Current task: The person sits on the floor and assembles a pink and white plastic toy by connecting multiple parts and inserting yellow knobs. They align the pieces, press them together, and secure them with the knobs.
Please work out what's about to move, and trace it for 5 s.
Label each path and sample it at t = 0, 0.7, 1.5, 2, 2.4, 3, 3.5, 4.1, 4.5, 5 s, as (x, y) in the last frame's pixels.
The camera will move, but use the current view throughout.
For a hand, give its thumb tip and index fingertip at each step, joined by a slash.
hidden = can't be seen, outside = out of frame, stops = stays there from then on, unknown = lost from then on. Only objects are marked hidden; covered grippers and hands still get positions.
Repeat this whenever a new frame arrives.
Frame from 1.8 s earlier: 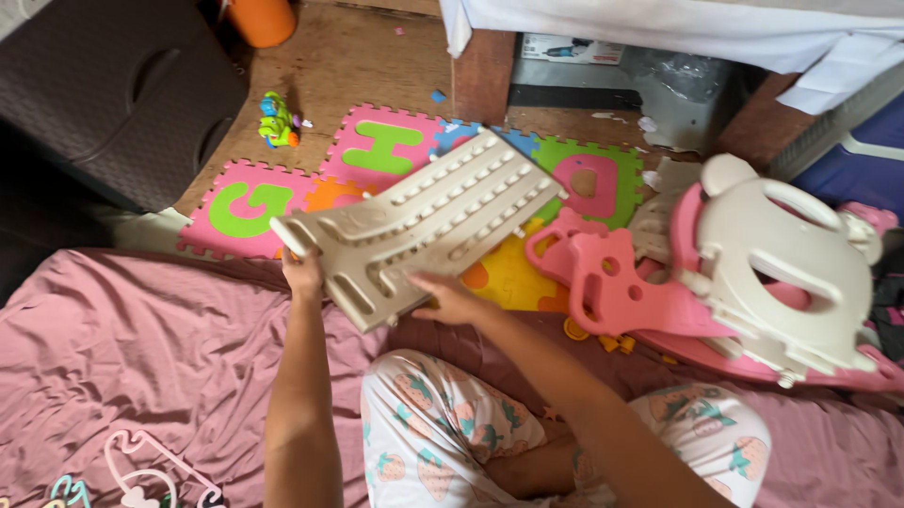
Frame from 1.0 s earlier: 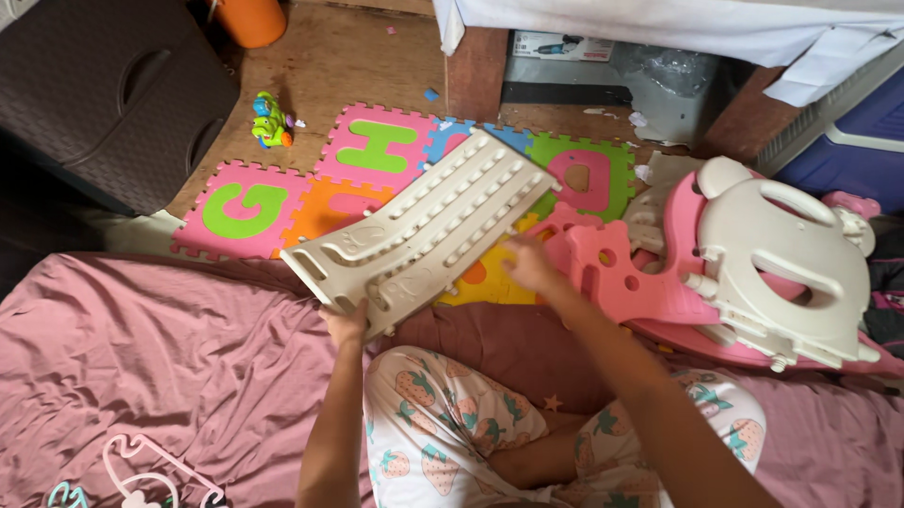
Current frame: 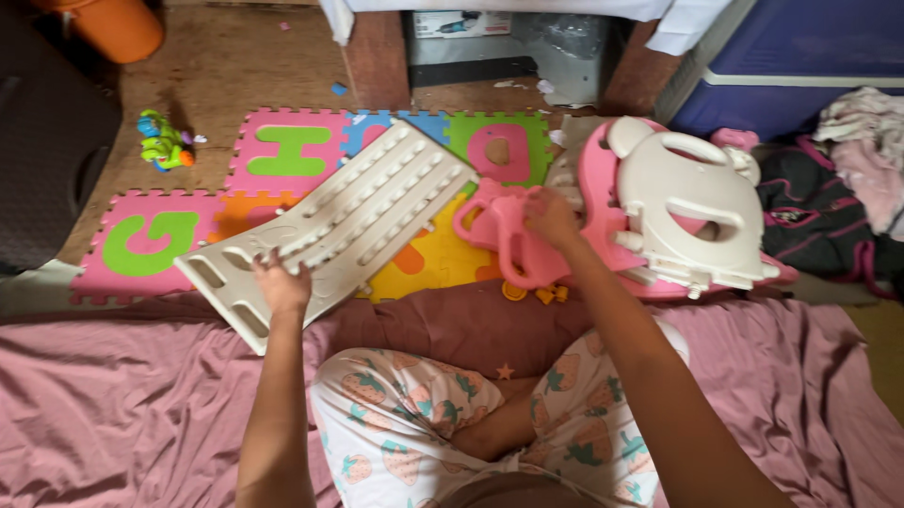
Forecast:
white curved slotted plastic panel: (336, 230) (337, 231) (337, 231) (337, 231) (337, 231) (325, 252) (295, 258) (237, 261) stops
white bear-shaped plastic panel: (692, 209) (703, 208) (598, 95) (346, 133) (361, 171) (419, 146) (427, 152) (405, 177) (381, 166) (380, 173)
left hand: (303, 262)/(272, 246) (408, 238)/(400, 225) (429, 194)/(413, 177) (303, 185)/(277, 171) (272, 209)/(261, 185) (255, 305)/(230, 325) (214, 326)/(213, 340) (237, 307)/(181, 310) (425, 217)/(371, 185) (387, 197)/(361, 183)
right hand: (528, 204)/(530, 192) (637, 234)/(678, 216) (525, 179)/(556, 149) (345, 237)/(360, 190) (487, 129)/(479, 110) (495, 159)/(517, 133) (482, 171)/(512, 154) (416, 212)/(444, 190) (395, 226)/(411, 199) (480, 207)/(488, 184)

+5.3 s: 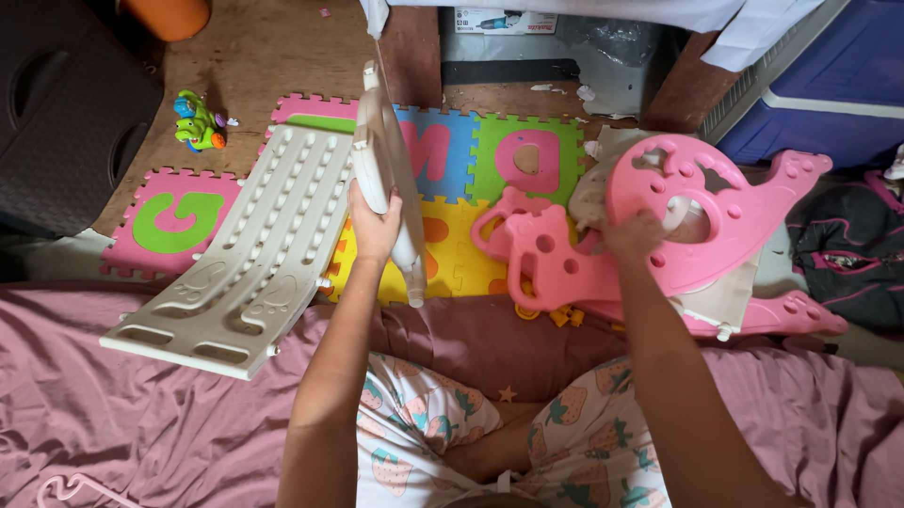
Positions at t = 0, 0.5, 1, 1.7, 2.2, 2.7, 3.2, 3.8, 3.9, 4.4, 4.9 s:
white bear-shaped plastic panel: (387, 176) (386, 176) (369, 196) (352, 211) (341, 190) (323, 153) (325, 150) (326, 161) (325, 162) (337, 173) (331, 170)
pink snail-shaped side panel: (671, 243) (666, 247) (672, 241) (600, 187) (570, 184) (537, 174) (496, 177) (484, 195) (481, 187) (474, 201) (513, 201)
left hand: (396, 192)/(374, 180) (401, 188)/(376, 171) (368, 191)/(333, 184) (343, 152)/(306, 148) (367, 182)/(306, 158) (353, 170)/(355, 162) (340, 168)/(354, 162) (340, 194)/(347, 183) (338, 188)/(344, 178) (346, 212)/(339, 195) (340, 186)/(338, 173)
right hand: (601, 220)/(643, 208) (599, 245)/(632, 233) (601, 243)/(644, 212) (530, 188)/(563, 188) (504, 190)/(542, 156) (478, 169)/(516, 144) (443, 184)/(480, 161) (431, 201)/(467, 178) (432, 198)/(468, 176) (429, 204)/(463, 177) (469, 200)/(502, 182)

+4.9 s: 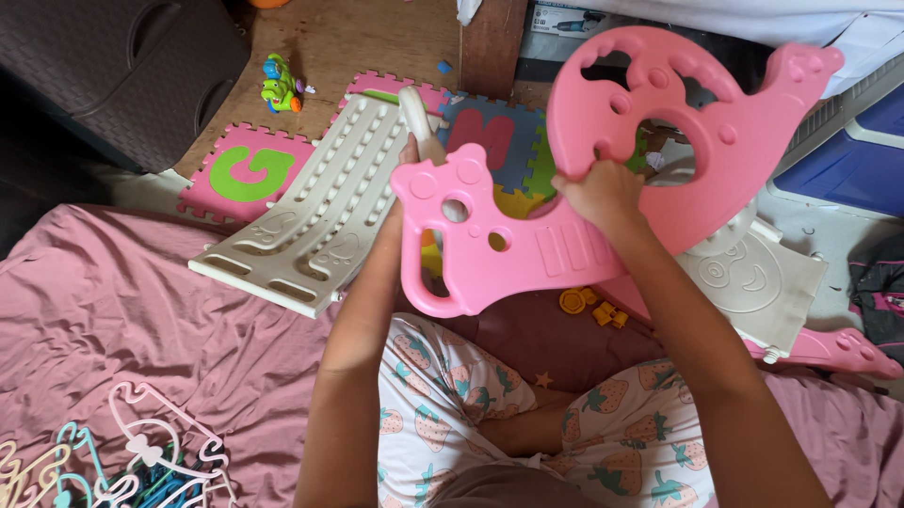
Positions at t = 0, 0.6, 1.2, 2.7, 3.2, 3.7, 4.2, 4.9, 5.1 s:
white bear-shaped plastic panel: (424, 138) (436, 192) (441, 191) (524, 177) (516, 195) (499, 184) (473, 181) (462, 178) (460, 175)
pink snail-shaped side panel: (633, 172) (675, 212) (702, 238) (771, 335) (771, 335) (771, 335) (771, 335) (793, 326) (787, 318)
left hand: (433, 153)/(426, 143) (452, 186)/(393, 158) (472, 214)/(425, 207) (447, 255)/(467, 232) (419, 217)/(425, 200) (397, 141)/(393, 118) (452, 160)/(438, 156) (427, 171)/(419, 154) (418, 167)/(402, 145)
right hand: (556, 180)/(588, 169) (611, 185)/(655, 172) (635, 206)/(672, 204) (628, 118)/(599, 130) (618, 99)/(609, 91) (617, 99)/(601, 97) (659, 261)/(663, 244) (704, 253)/(766, 256) (721, 259)/(768, 265)

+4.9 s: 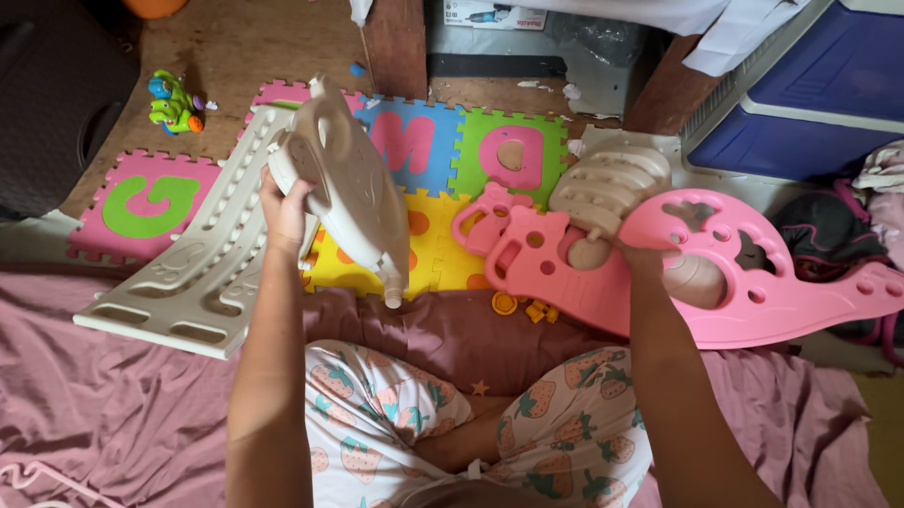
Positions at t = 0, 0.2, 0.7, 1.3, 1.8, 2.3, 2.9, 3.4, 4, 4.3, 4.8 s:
white bear-shaped plastic panel: (350, 183) (346, 181) (353, 176) (346, 180) (333, 170) (310, 156) (322, 160) (336, 160) (333, 166) (320, 139) (305, 178)
pink snail-shaped side panel: (681, 294) (676, 287) (680, 281) (697, 232) (623, 189) (540, 187) (516, 209) (503, 208) (507, 206) (522, 193) (643, 235)
left hand: (307, 180)/(298, 162) (294, 178)/(275, 156) (299, 186)/(297, 168) (301, 177)/(290, 156) (306, 151)/(284, 134) (299, 134)/(273, 128) (311, 135)/(284, 123) (326, 138)/(302, 125) (319, 134)/(291, 118) (337, 152)/(304, 134) (256, 198)/(241, 174)
right hand: (608, 230)/(663, 227) (624, 234)/(665, 235) (641, 232)/(641, 235) (668, 186)/(667, 189) (573, 163)/(574, 134) (501, 160)/(502, 132) (484, 186)/(482, 166) (470, 196)/(472, 176) (478, 192)/(472, 167) (499, 169)/(497, 143) (644, 163)/(636, 169)

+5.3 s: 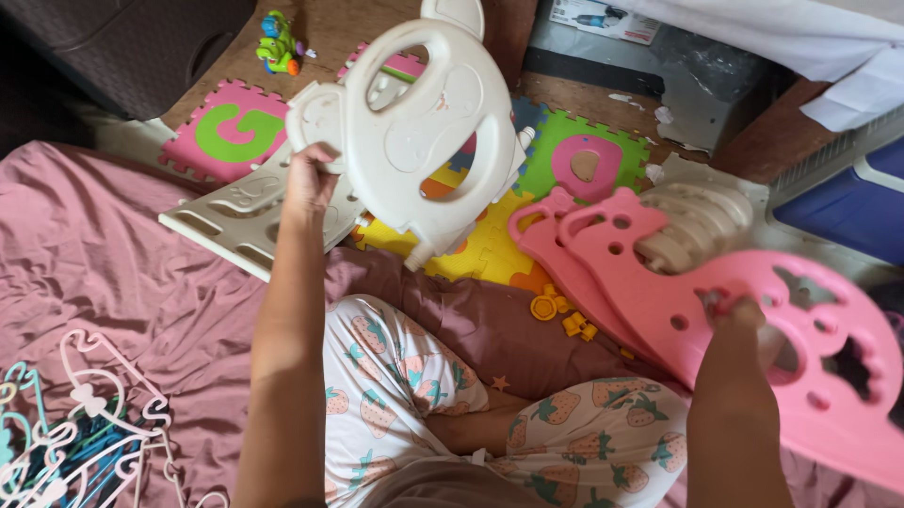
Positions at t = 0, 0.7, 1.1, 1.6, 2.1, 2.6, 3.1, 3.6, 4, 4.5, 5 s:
white curved slotted plastic panel: (268, 205) (268, 205) (268, 205) (294, 169) (323, 163) (345, 165) (459, 160) (476, 150) (365, 178) (379, 197) (421, 172)
white bear-shaped plastic panel: (427, 134) (416, 126) (415, 129) (434, 122) (542, 142) (511, 127) (312, 136) (354, 148) (464, 142) (477, 144) (467, 126)
pink snail-shaped side panel: (749, 346) (691, 336) stops
left hand: (326, 156)/(325, 140) (355, 194)/(334, 153) (249, 204)/(250, 171) (275, 247)/(257, 242) (268, 212)/(254, 200) (282, 189)/(270, 170) (283, 204)/(275, 181) (271, 207)/(263, 172) (271, 230)/(264, 201) (284, 229)/(269, 227) (456, 194)/(439, 133)
right hand: (787, 261)/(755, 275) (435, 131)/(428, 148) (413, 137)/(413, 147) (455, 120)/(433, 130) (563, 122)/(515, 134) (509, 107)/(458, 118) (324, 145)/(365, 137) (382, 144)/(386, 162) (494, 121)/(461, 131) (477, 126)/(452, 146) (511, 132)/(477, 141)

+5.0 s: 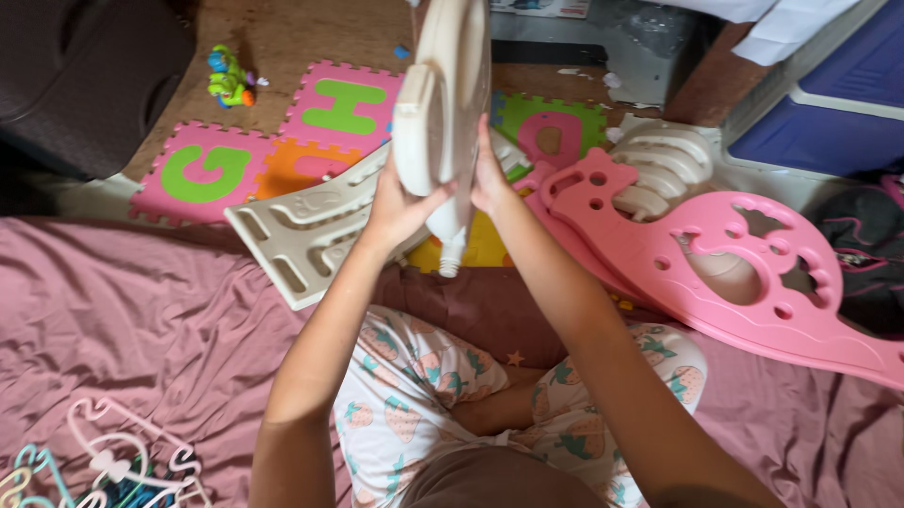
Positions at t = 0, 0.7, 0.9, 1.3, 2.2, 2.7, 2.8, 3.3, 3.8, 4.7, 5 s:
white bear-shaped plastic panel: (446, 120) (459, 112) (429, 114) (384, 108) (242, 156) (192, 174) (185, 172) (104, 208) (39, 277) (153, 311) (153, 311)
pink snail-shaped side panel: (695, 278) (695, 278) (709, 283) (707, 281) (629, 240) (591, 254) (593, 248) (586, 245) (543, 237) (530, 232) (552, 232)
left hand: (454, 188)/(424, 130) (419, 130)/(387, 109) (388, 133)/(354, 116) (341, 135)/(307, 133) (179, 201)/(164, 202) (119, 232)/(105, 234) (112, 235)/(104, 237) (32, 283)/(27, 286) outside (271, 242)/(211, 234) (503, 231)/(501, 193)
right hand: (489, 119)/(453, 134) (534, 157)/(525, 153) (605, 230)/(616, 204) (603, 260)/(623, 204) (482, 224)/(480, 212) (460, 249)/(450, 226) (461, 245)/(452, 226) (532, 223)/(525, 212) (492, 216)/(483, 213) (508, 215)/(501, 189) (534, 206)/(524, 190)

